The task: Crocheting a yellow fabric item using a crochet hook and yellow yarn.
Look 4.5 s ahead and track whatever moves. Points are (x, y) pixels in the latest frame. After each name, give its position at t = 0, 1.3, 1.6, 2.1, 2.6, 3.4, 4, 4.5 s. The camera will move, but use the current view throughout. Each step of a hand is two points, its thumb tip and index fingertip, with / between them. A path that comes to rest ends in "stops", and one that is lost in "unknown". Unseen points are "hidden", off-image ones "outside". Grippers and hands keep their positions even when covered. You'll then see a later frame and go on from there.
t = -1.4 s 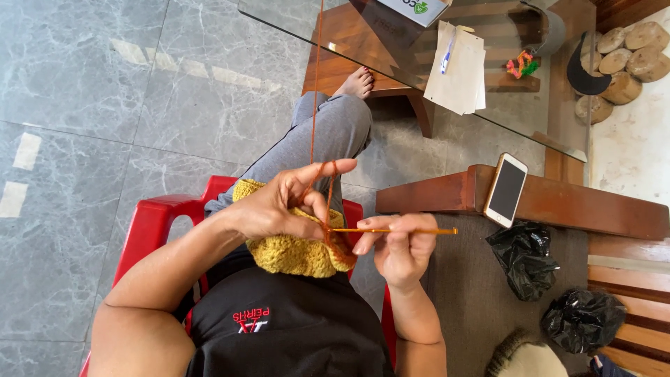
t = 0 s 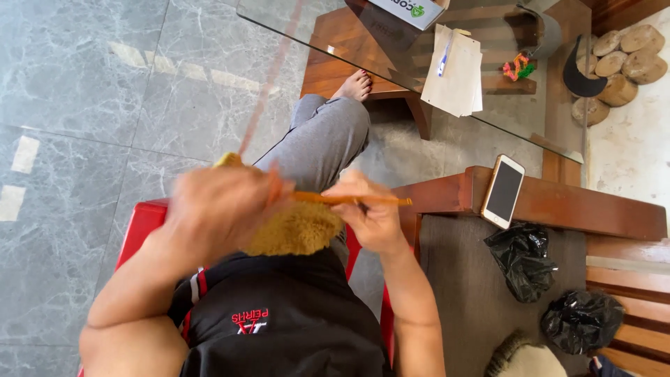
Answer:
yellow crocheted fabric piece: (293, 228) (262, 158) (262, 160) (260, 162) (283, 182) (279, 170) (277, 175) (264, 165)
gold crochet hook: (351, 199) (374, 195) (376, 199) (366, 197) (378, 183) (351, 225) (380, 201) (351, 205)
rust-orange yarn strand: (251, 131) (281, 139) (282, 134) (280, 133) (277, 132) (277, 133) (278, 126) (284, 126)
left hand: (278, 188)/(278, 190) (332, 193)/(329, 129) (337, 191)/(322, 113) (334, 199)/(325, 135) (323, 200)/(335, 148) (328, 202)/(338, 155) (325, 191)/(333, 151) (336, 194)/(333, 142)
right hand: (333, 204)/(327, 193) (359, 185)/(351, 173) (358, 182)/(355, 172) (354, 186)/(349, 174) (377, 179)/(364, 182) (331, 205)/(328, 201) (371, 199)/(362, 197) (341, 198)/(337, 185)

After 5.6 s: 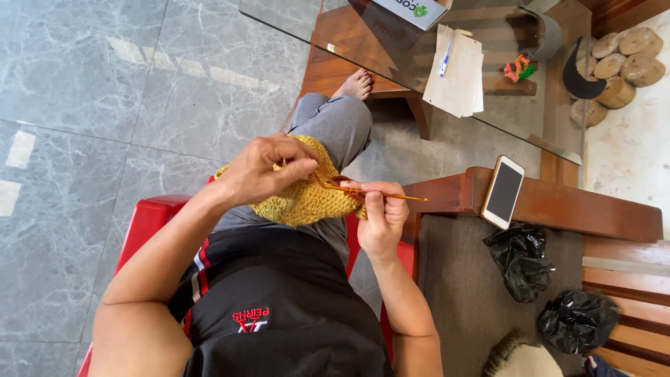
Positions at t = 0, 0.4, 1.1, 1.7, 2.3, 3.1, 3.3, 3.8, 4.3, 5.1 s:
yellow crocheted fabric piece: (304, 197) (309, 193) (279, 191) (296, 210) (301, 205) (314, 216) (261, 178) (285, 214) (291, 224) (259, 188)
gold crochet hook: (375, 193) (364, 191) (349, 224) (364, 211) (369, 203) (380, 210) (358, 214) (378, 215) (387, 223) (376, 204)
rust-orange yarn strand: (314, 176) (337, 142) (225, 129) (251, 143) (273, 117) (306, 128) (317, 133) (313, 135) (311, 133) (310, 139)
left hand: (314, 163)/(310, 176) (295, 149)/(308, 157) (178, 132)/(205, 96) (308, 203)/(299, 214) (290, 179)/(281, 194) (340, 205)/(345, 147) (348, 215)/(340, 150) (340, 219)/(352, 165) (329, 215)/(345, 171) (341, 212)/(347, 170)
right hand: (377, 190)/(365, 188) (374, 196)/(366, 192) (335, 228)/(325, 225) (357, 216)/(346, 217) (368, 203)/(356, 206) (378, 210)/(372, 203) (349, 211)/(346, 206) (374, 214)/(365, 207) (389, 222)/(380, 215) (380, 203)/(372, 200)

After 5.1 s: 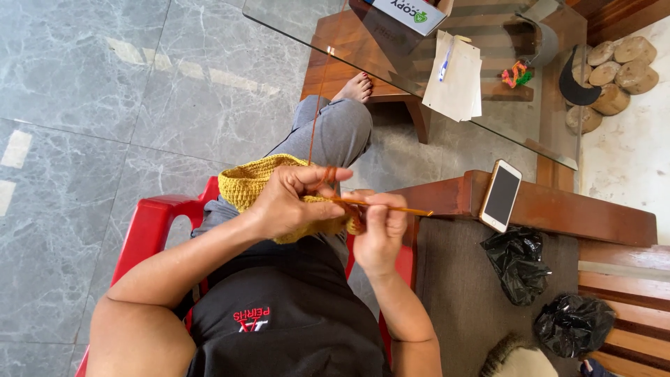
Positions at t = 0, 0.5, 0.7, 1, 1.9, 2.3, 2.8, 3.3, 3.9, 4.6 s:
yellow crocheted fabric piece: (262, 188) (307, 215) (310, 220) (305, 225) (306, 226) (301, 225) (302, 229) (301, 231) (304, 228) (304, 221)
gold crochet hook: (377, 206) (388, 196) (389, 197) (389, 218) (387, 226) (366, 230) (364, 228) (371, 231) (398, 222) (388, 207)
rust-orange yarn strand: (312, 141) (265, 117) (306, 136) (311, 131) (313, 131) (319, 133) (321, 137) (331, 135) (316, 136) (305, 152)
left hand: (342, 213)/(349, 172) (305, 168)/(296, 177) (312, 184)/(321, 189) (342, 210)/(341, 142) (336, 204)/(340, 160) (336, 204)/(342, 161) (343, 211)/(343, 168) (344, 215)/(344, 165) (335, 206)/(335, 177) (314, 162)/(314, 164)
right hand: (381, 205)/(373, 202) (391, 193)/(380, 195) (393, 196)/(382, 196) (375, 205)/(368, 202) (379, 211)/(352, 210) (365, 230)/(359, 230) (356, 217)/(355, 215) (360, 225)/(357, 222) (400, 217)/(395, 219) (393, 206)/(385, 205)

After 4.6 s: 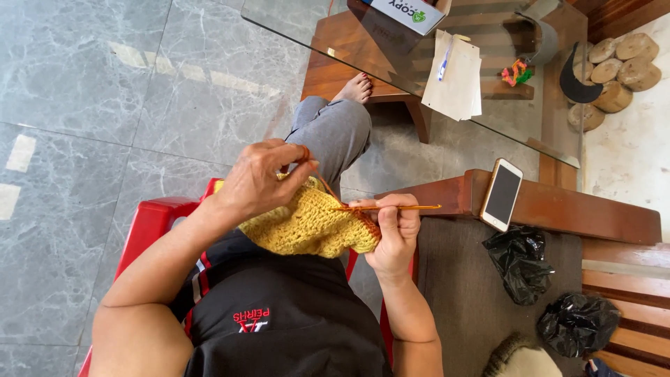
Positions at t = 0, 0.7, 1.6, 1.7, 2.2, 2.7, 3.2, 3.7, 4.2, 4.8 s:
yellow crocheted fabric piece: (304, 222) (310, 233) (298, 241) (298, 243) (303, 242) (301, 245) (306, 242) (300, 247) (304, 246) (301, 241)
gold crochet hook: (387, 207) (383, 223) (387, 231) (390, 228) (360, 221) (374, 212) (393, 213) (365, 238) (377, 208) (387, 205)
rust-orange yarn strand: (304, 153) (317, 131) (311, 142) (311, 142) (312, 137) (319, 146) (312, 148) (327, 148) (323, 149) (297, 141)
left hand: (313, 163)/(312, 165) (343, 217)/(335, 137) (330, 224)/(349, 169) (324, 223)/(346, 175) (344, 216)/(340, 149) (342, 229)/(353, 167) (324, 213)/(347, 184) (335, 222)/(352, 178) (338, 224)/(352, 191) (315, 198)/(305, 222)
right hand: (392, 205)/(384, 205) (382, 221)/(378, 218) (387, 236)/(378, 228) (395, 230)/(386, 226) (351, 218)/(350, 210) (385, 210)/(375, 208) (393, 209)/(388, 209) (364, 238)/(354, 233) (382, 206)/(375, 207) (395, 203)/(389, 204)

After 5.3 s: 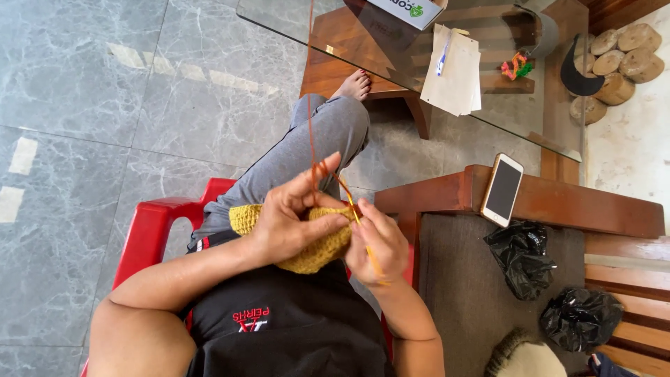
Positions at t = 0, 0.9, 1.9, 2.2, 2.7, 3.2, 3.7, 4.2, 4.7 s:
yellow crocheted fabric piece: (309, 249) (305, 249) (292, 246) (298, 249) (295, 250) (300, 249) (298, 254) (300, 253) (296, 249)
gold crochet hook: (362, 230) (364, 217) (387, 243) (370, 245) (382, 253) (381, 259) (393, 257) (384, 250) (393, 238)
left hand: (348, 225)/(338, 155) (343, 219)/(343, 158) (324, 223)/(336, 186) (334, 226)/(346, 175) (319, 224)/(338, 179) (327, 220)/(342, 175) (333, 233)/(349, 189) (336, 228)/(348, 178) (323, 223)/(339, 183)
right hand: (354, 220)/(361, 221) (358, 214)/(358, 217) (389, 244)/(385, 238) (366, 250)/(365, 244) (382, 260)/(378, 251) (377, 265)/(379, 254) (389, 259)/(388, 252) (382, 247)/(362, 232) (396, 241)/(389, 238)

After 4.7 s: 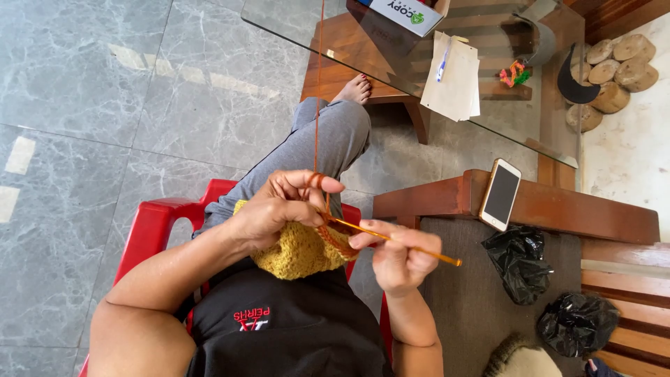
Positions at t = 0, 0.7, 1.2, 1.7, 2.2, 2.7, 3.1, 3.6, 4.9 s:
yellow crocheted fabric piece: (298, 249) (302, 251) (306, 249) (308, 238) (324, 214) (281, 152) (284, 151) (288, 155) (289, 157)
gold crochet hook: (394, 240) (384, 207) (378, 210) (390, 210) (390, 194) (366, 197) (380, 188) (384, 186) (348, 202)
rust-orange yarn strand: (316, 149) (308, 148) (308, 148) (307, 137) (310, 121) (301, 128) (299, 127) (302, 128) (296, 126)
left hand: (325, 224)/(340, 185) (340, 229)/(354, 177) (335, 212)/(348, 190) (299, 186)/(324, 177) (370, 187)/(362, 155) (337, 190)/(332, 133) (340, 187)/(341, 132) (332, 192)/(341, 145) (341, 193)/(335, 140)
right hand: (397, 242)/(391, 240) (389, 206)/(388, 205) (383, 209)/(382, 207) (391, 208)/(393, 207) (381, 216)/(389, 202) (360, 188)/(350, 172) (375, 185)/(372, 185) (388, 185)/(382, 185) (345, 200)/(337, 195)

